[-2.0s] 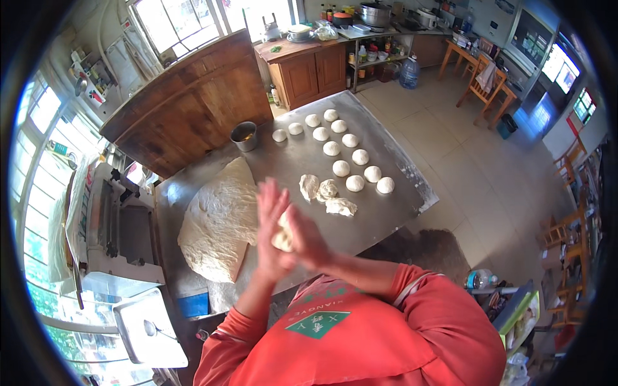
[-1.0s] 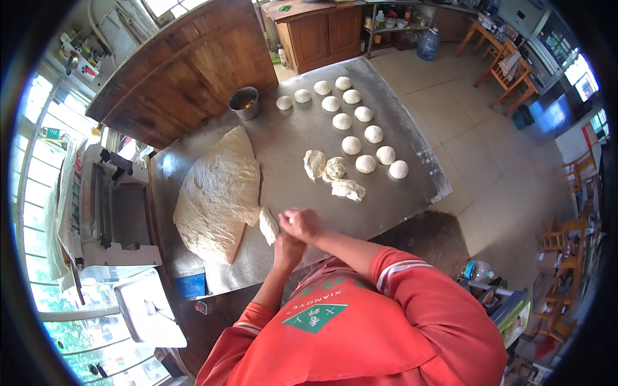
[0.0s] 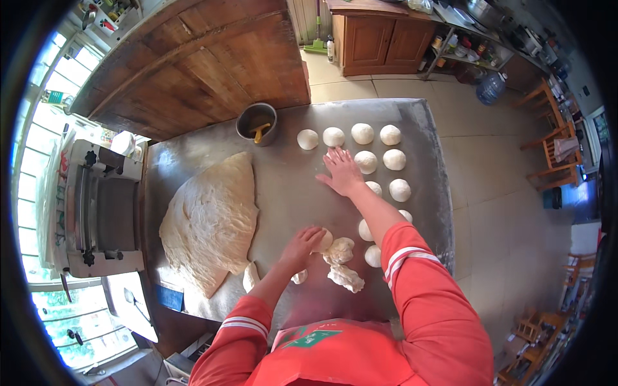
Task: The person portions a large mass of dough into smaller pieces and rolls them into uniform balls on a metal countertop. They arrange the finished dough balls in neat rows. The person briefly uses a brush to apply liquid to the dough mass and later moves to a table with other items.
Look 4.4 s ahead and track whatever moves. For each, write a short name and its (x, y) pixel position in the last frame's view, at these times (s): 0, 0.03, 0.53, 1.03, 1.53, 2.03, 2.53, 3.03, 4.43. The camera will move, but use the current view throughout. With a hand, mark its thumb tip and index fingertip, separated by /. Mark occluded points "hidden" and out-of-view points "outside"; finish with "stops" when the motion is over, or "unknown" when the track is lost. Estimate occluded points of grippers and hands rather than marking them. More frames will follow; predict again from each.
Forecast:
dough piece shaped into a ball: (322, 240) (317, 241) (292, 306) (285, 308) (265, 336) (228, 361) outside (214, 361) (351, 219)
left hand: (312, 252)/(318, 229) (310, 251)/(315, 230) (292, 303)/(285, 296) (277, 290)/(285, 294) (267, 315)/(281, 313) (226, 357)/(223, 345) outside/(216, 377) (223, 358)/(215, 349) (344, 254)/(331, 240)
right hand: (318, 174)/(324, 155) (317, 173)/(322, 154) (293, 278)/(300, 281) (282, 311)/(287, 296) (268, 334)/(275, 330) (254, 344)/(233, 324) (237, 371)/(229, 338) (235, 353)/(225, 329) (348, 210)/(351, 204)

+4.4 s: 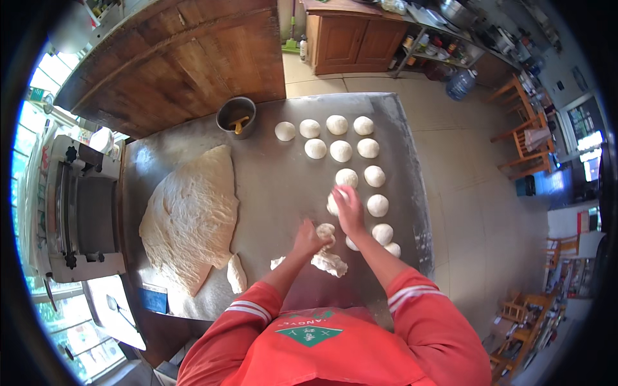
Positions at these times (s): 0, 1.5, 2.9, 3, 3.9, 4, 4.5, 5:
dough piece shaped into a ball: (337, 202) (320, 176) stops
dough piece shaped into a ball: (324, 234) (282, 298) outside outside (267, 305) (270, 316) (311, 282) (322, 214)
dough piece shaped into a ball: (329, 263) (329, 263) (329, 263) (329, 263) (329, 263) (329, 263) (329, 263) (324, 279)
left hand: (330, 239)/(315, 226) (287, 280)/(290, 282) outside/(273, 383) outside/(283, 379) (275, 314)/(269, 308) (281, 322)/(275, 314) (317, 295)/(316, 262) (318, 282)/(319, 270)
right hand: (334, 193)/(336, 188) (282, 300)/(290, 298) outside/(250, 354) outside/(256, 335) (257, 283)/(270, 284) (277, 266)/(290, 264) (320, 272)/(309, 269) (314, 225)/(319, 206)

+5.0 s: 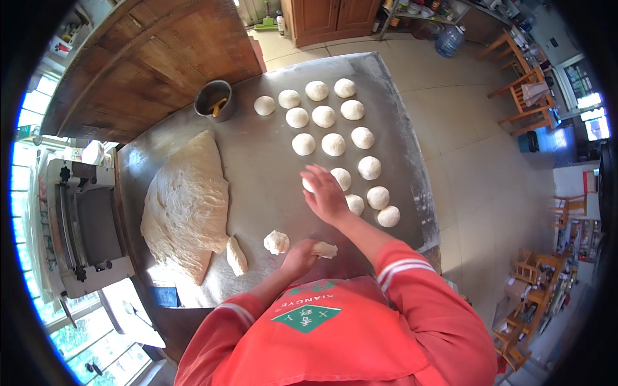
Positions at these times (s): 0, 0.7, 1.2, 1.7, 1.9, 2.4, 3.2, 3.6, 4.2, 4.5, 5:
dough piece shaped into a ball: (323, 250) (296, 263) (289, 275) (255, 315) (239, 340) (221, 348) (225, 322) (238, 310) (250, 288) (307, 250) (317, 207)
dough piece shaped into a ball: (237, 256) (237, 256) (237, 256) (237, 256) (237, 256) (237, 256) (237, 256) (237, 256) (237, 256) (236, 254) (253, 250)
left hand: (318, 254)/(318, 242) (281, 259)/(273, 255) (288, 257)/(291, 263) (254, 298)/(269, 286) (239, 348)/(246, 330) (209, 356)/(193, 316) (233, 322)/(220, 305) (246, 302)/(231, 290) (242, 280)/(250, 273) (260, 245)/(245, 233) (252, 261)/(247, 253)
right hand: (303, 195)/(306, 175) (303, 240)/(318, 236) (289, 278)/(292, 269) (248, 326)/(256, 319) (229, 325)/(230, 293) (233, 341)/(223, 321) (233, 334)/(231, 300) (229, 316)/(238, 303) (273, 257)/(276, 238) (304, 236)/(302, 240) (277, 235)/(282, 224)

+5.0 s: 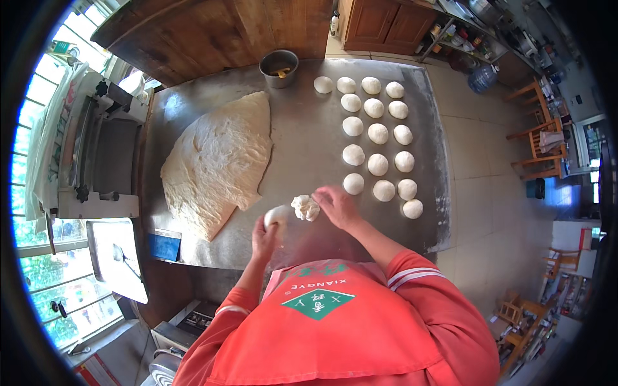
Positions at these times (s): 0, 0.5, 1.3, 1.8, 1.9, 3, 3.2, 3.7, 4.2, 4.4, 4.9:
dough piece shaped into a ball: (276, 216) (311, 232) (306, 233) (269, 255) (289, 272) (270, 260) (268, 259) (269, 252) (381, 227) (384, 217) (387, 219)
lumpy dough piece: (305, 207) (305, 207) (305, 207) (305, 207) (305, 207) (305, 207) (305, 207) (303, 201) (300, 204) (315, 210) (323, 186)
left hand: (277, 224)/(273, 216) (288, 219)/(291, 227) (290, 236)/(300, 230) (252, 250)/(260, 234) (276, 283)/(281, 258) (282, 258)/(281, 233) (274, 245)/(270, 230) (279, 244)/(276, 244) (295, 192)/(280, 182) (328, 233)/(318, 207) (323, 186)/(326, 177)
right hand: (315, 199)/(319, 192) (318, 216)/(334, 210) (314, 231)/(320, 226) (315, 244)/(288, 210) (316, 249)/(284, 235) (292, 248)/(260, 253) (261, 260)/(279, 240) (297, 227)/(305, 212) (371, 222)/(382, 214) (370, 226)/(383, 208) (355, 202)/(353, 201)

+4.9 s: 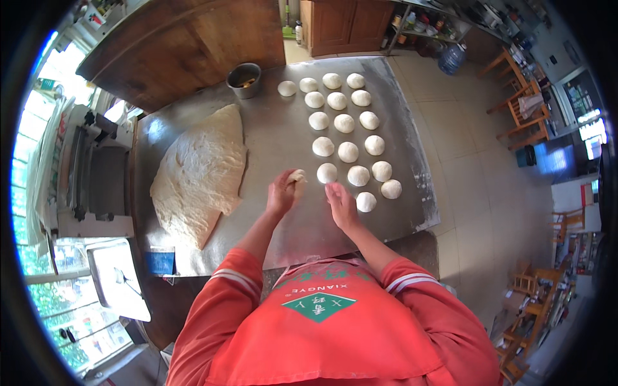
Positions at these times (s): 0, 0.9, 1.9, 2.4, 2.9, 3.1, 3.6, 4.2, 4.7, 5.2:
lumpy dough piece: (296, 180) (274, 232) (249, 251) (232, 289) (215, 243) (230, 247) (246, 251) (280, 246) (329, 201) (335, 199)
small dough scrap: hidden hidden hidden hidden hidden hidden (239, 218) (243, 193) stops
left hand: (295, 180)/(297, 171) (268, 223)/(276, 230) (224, 252)/(227, 233) (247, 322)/(223, 246) (220, 247)/(198, 222) (240, 255)/(208, 219) (256, 257)/(250, 252) (283, 242)/(267, 221) (249, 256)/(215, 237) (252, 260)/(218, 238)
right hand: (326, 188)/(325, 189) (273, 242)/(275, 232) (268, 232)/(246, 225) (231, 272)/(218, 226) (238, 235)/(224, 228) (241, 226)/(221, 232) (232, 224)/(247, 224) (278, 224)/(271, 234) (314, 205)/(314, 184) (249, 97)/(253, 81)

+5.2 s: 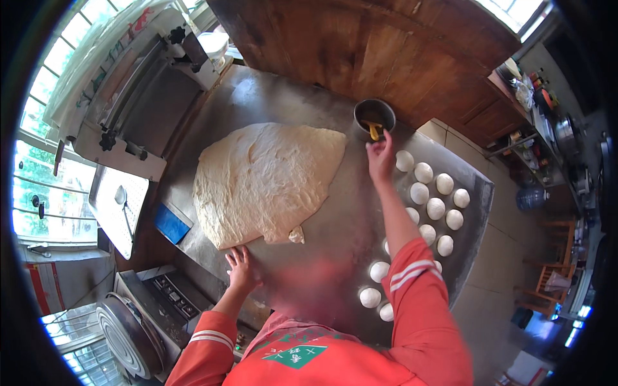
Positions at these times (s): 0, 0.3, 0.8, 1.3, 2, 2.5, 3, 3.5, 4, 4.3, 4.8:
yellow-handled pastry brush: (373, 129) (374, 111) (408, 151) (280, 289) (303, 293) (403, 202) (301, 284) (382, 176) (370, 172) (381, 130) (363, 132)
left hand: (261, 285)/(243, 247) (261, 286)/(243, 247) (260, 283)/(242, 243) (259, 279)/(242, 239) (253, 286)/(245, 243) (250, 288)/(243, 246) (249, 290)/(241, 248) (249, 289)/(242, 248) (252, 290)/(243, 250) (252, 286)/(246, 247) (171, 226)/(162, 224)
right hand: (367, 145)/(381, 131) (372, 108)/(377, 109) (411, 150)/(409, 147) (280, 290)/(282, 286) (301, 293)/(301, 290) (399, 202)/(399, 197) (304, 290)/(301, 287) (380, 184)/(378, 181) (371, 179)/(371, 174) (399, 122)/(393, 123) (325, 287)/(323, 286)

